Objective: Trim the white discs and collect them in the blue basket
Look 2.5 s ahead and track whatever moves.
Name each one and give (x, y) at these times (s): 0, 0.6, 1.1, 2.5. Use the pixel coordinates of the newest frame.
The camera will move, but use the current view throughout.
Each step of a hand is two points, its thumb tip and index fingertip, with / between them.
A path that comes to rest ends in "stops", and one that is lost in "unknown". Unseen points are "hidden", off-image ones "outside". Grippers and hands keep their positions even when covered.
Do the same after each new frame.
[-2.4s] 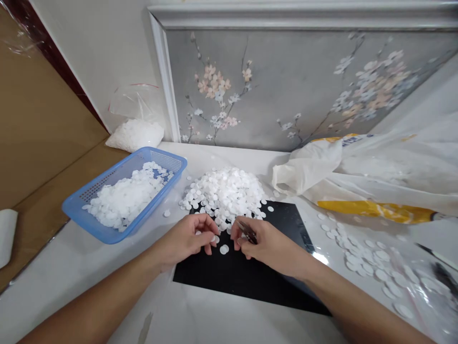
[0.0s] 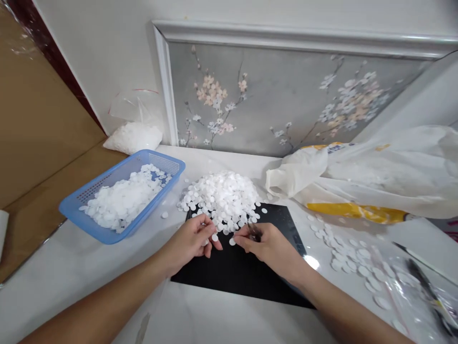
small metal clipper: (254, 231) (269, 218) (251, 233) (256, 236)
white disc: (233, 242) (249, 230) hidden hidden
left hand: (220, 223)/(214, 234) (217, 220)/(206, 232) (213, 237)/(216, 243) (216, 237)/(216, 242)
right hand: (236, 236)/(238, 244) (251, 221)/(252, 226) (245, 231)/(242, 238) (242, 234)/(240, 240)

